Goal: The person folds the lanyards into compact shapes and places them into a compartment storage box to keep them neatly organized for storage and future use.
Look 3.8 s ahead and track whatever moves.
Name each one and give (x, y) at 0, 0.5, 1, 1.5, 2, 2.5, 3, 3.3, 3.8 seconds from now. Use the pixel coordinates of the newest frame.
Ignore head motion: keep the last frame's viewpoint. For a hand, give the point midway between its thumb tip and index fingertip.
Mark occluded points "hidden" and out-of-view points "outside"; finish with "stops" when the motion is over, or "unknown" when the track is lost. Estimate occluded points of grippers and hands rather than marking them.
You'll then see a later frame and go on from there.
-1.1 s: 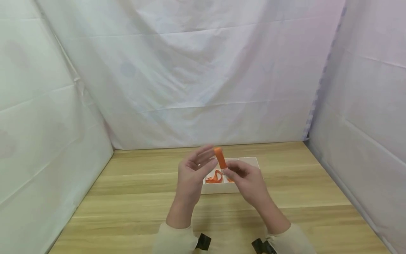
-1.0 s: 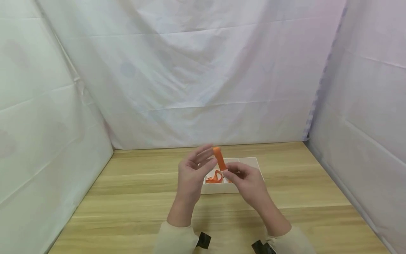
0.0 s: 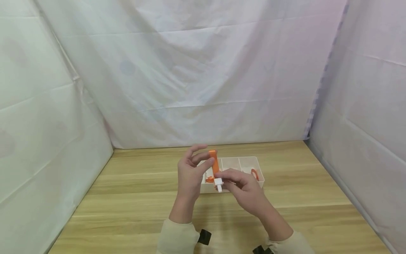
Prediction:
orange lanyard with white clip: (216, 167) (218, 167) (223, 164) (227, 165) (229, 166) (230, 167) (230, 167) (229, 166) hidden
left hand: (212, 154) (216, 158) (219, 161) (225, 162) (228, 164) stops
right hand: (219, 181) (219, 182) (225, 171) (227, 169) (230, 167) (230, 168) (231, 168) (228, 167) unknown

